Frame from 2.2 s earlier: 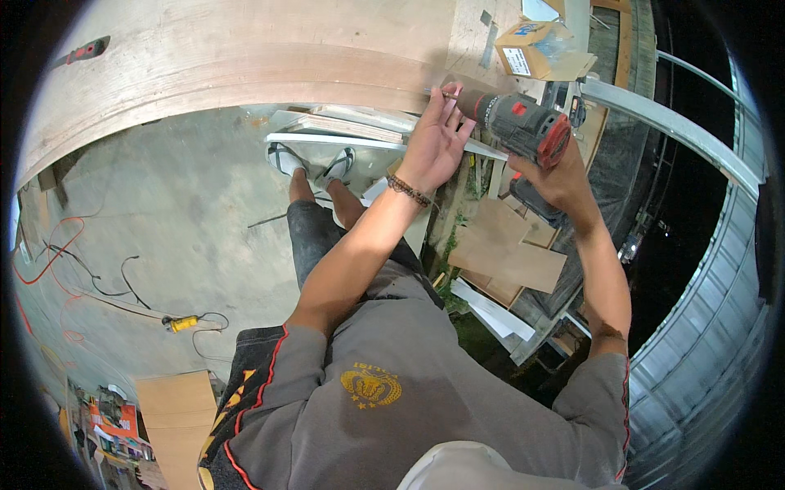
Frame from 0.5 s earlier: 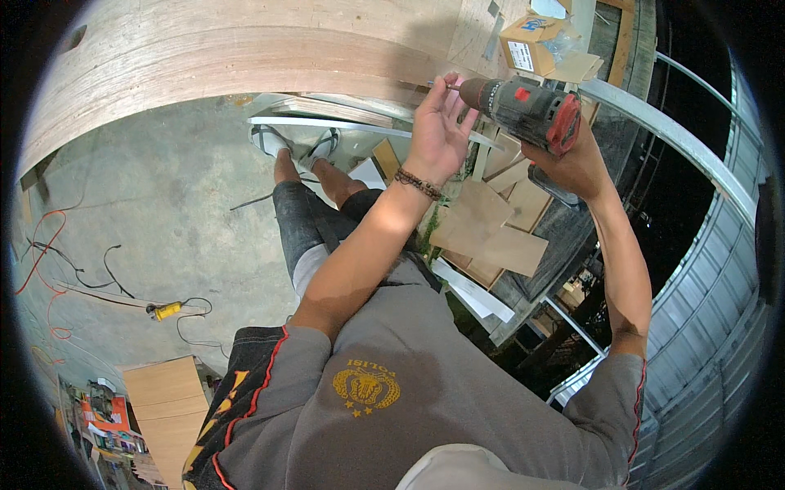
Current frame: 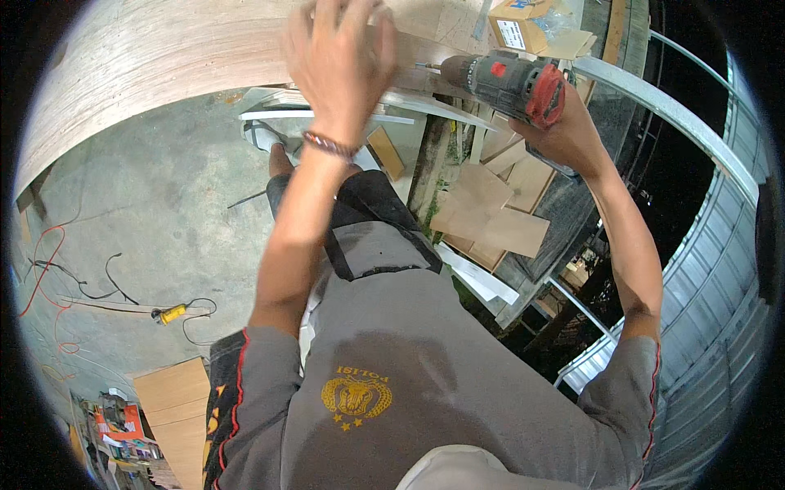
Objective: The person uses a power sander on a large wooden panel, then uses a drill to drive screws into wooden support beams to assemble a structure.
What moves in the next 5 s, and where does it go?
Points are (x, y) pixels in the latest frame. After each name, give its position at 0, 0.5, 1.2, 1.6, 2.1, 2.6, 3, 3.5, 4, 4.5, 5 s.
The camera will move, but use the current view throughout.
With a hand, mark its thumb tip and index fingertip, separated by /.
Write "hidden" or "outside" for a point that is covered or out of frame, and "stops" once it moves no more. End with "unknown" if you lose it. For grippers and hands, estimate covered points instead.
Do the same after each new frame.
grey and red cordless drill: (513, 86) (499, 87) (484, 84) (477, 90) (461, 79) (478, 94) (253, 225) (184, 249) (251, 205) (257, 158) (243, 124)
small metal screw: hidden hidden hidden hidden hidden hidden hidden (149, 130) (174, 104) (188, 90) (189, 84)
left hand: (391, 12)/(368, 11) (359, 6)/(332, 22) (357, 7)/(334, 20) (356, 12)/(331, 25) outside outside (143, 148)/(149, 128) (134, 116)/(150, 110) (155, 90)/(176, 92) (174, 85)/(197, 79) (181, 78)/(199, 74)
right hand: (512, 116)/(518, 91) (499, 117)/(509, 87) (485, 119)/(500, 84) (481, 117)/(489, 73) (475, 104)/(473, 71) (475, 126)/(485, 69) (256, 249)/(252, 168) (181, 286)/(171, 190) (219, 251)/(239, 201) (226, 210)/(253, 160) (219, 190)/(251, 118)

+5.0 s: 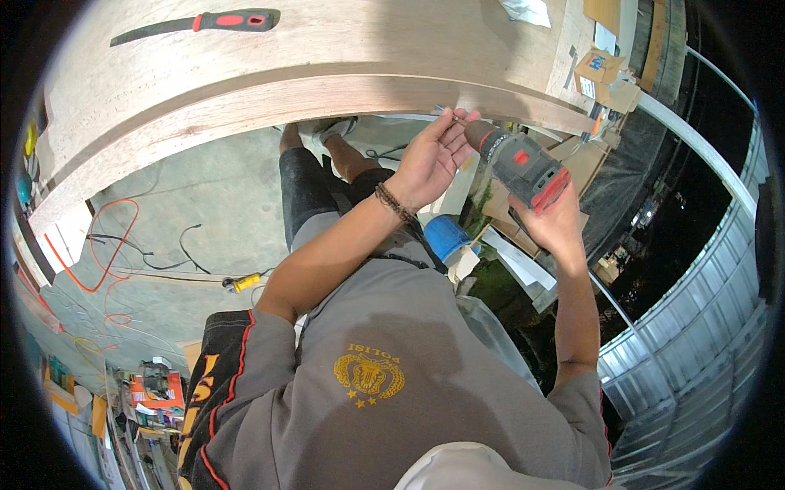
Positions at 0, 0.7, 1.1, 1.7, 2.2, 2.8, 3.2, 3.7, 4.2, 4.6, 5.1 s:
grey and red cordless drill: (524, 169) (532, 155) (526, 155) (515, 153) (508, 153) (496, 139) (485, 138) (516, 179) (493, 171) (276, 251) (187, 259)
small metal screw: hidden hidden hidden hidden hidden hidden hidden hidden hidden (189, 167) (171, 168)
left hand: (444, 109)/(462, 113) (446, 104)/(462, 102) (443, 107)/(463, 115) (389, 62)/(369, 78) (387, 59)/(367, 80) (377, 59)/(364, 78) (425, 45)/(419, 40) (483, 17)/(475, 16) (371, 46)/(373, 38) (195, 169)/(215, 162) (163, 165)/(178, 161)
right hand: (510, 195)/(522, 165) (518, 183)/(528, 153) (517, 183)/(525, 155) (507, 178)/(518, 134) (502, 179)/(512, 131) (493, 167)/(501, 118) (491, 156)/(493, 120) (508, 195)/(521, 156) (482, 202)/(492, 143) (289, 274)/(252, 180) (194, 288)/(171, 193)

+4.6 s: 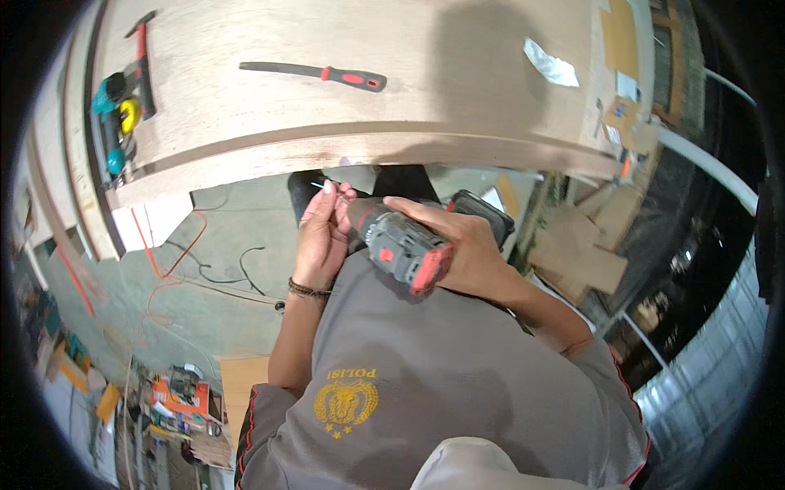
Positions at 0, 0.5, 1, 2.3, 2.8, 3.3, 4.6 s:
grey and red cordless drill: (404, 247) (336, 244) (323, 238) (319, 232) (320, 228) (312, 228) (308, 205)
small metal screw: (319, 185) (304, 182) (313, 181) (275, 170) (284, 173) (281, 170) hidden
left hand: (324, 187)/(341, 185) (296, 178)/(311, 178) (298, 173)/(328, 169) (252, 155)/(251, 154) (269, 128)/(264, 139) (268, 132)/(261, 151) (262, 128)/(257, 145)
right hand: (406, 266)/(396, 198) (331, 268)/(332, 196) (319, 264)/(320, 193) (311, 252)/(317, 194) (311, 243)/(323, 197) (304, 240)/(315, 191) (310, 225)/(314, 174)

